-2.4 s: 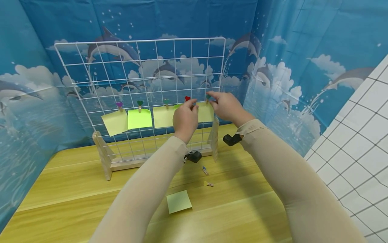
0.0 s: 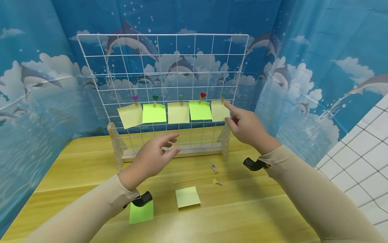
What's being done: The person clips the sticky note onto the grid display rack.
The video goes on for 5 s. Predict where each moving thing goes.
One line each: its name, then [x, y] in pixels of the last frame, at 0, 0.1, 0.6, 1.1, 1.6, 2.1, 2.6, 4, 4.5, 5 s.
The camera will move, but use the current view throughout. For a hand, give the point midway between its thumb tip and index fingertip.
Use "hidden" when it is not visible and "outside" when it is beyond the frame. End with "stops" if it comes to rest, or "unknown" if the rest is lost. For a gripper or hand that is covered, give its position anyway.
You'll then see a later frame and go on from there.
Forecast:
bright green sticky note: [141, 212] [141, 212] [141, 212] [141, 212] [141, 212] [141, 212] [141, 212] [140, 213] [140, 214] [144, 200]
left hand: [187, 141] [182, 145] [160, 166] [149, 179] [146, 199] [144, 205] [144, 207] [142, 211] [143, 208] [144, 192]
right hand: [229, 111] [227, 116] [219, 142] [218, 151] [218, 161] [216, 167] [217, 169] stops

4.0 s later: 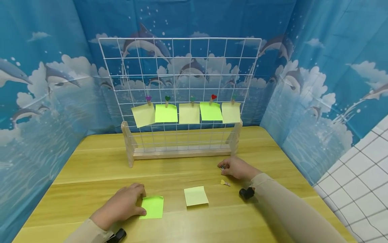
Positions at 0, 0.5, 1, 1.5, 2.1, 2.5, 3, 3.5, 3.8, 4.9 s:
bright green sticky note: [152, 207] [153, 208] [157, 196] [164, 172] [171, 155] [172, 149] [172, 144] stops
left hand: [152, 207] [153, 205] [154, 189] [162, 166] [170, 147] [172, 141] [171, 135] stops

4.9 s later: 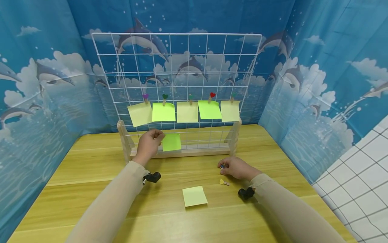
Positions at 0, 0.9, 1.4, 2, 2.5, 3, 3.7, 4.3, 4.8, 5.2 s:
mini clothespin with blue heart: [222, 167] [222, 167] [222, 167] [225, 165] [220, 155] [207, 152] [195, 142] [180, 134] [180, 132] [179, 131]
right hand: [225, 170] [225, 170] [225, 170] [227, 169] [222, 156] [212, 153] [199, 141] [184, 134] [184, 131] [183, 130]

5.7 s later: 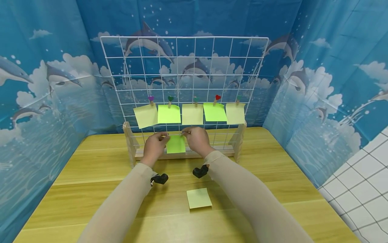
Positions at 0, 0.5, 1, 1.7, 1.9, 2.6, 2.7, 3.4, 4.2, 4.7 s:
left hand: [175, 134] [175, 134] [175, 134] [175, 134] [175, 134] [174, 135] [174, 135] [175, 142] [180, 154] [185, 163]
right hand: [188, 133] [188, 132] [187, 130] [188, 132] [189, 132] [191, 133] [193, 135] [211, 144] [220, 153] [224, 157]

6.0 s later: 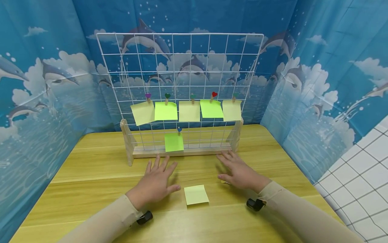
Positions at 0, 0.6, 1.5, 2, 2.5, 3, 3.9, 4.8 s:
right hand: [223, 165] [225, 173] [229, 181] stops

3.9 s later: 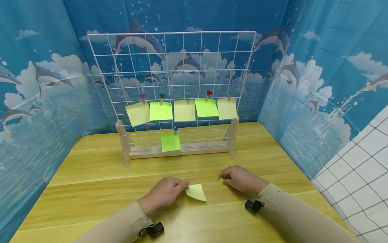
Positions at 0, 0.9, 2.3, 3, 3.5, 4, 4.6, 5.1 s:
pale yellow sticky note: [196, 192] [193, 187] [193, 147] [193, 141] [194, 139] stops
left hand: [194, 188] [194, 177] [192, 139] [192, 134] stops

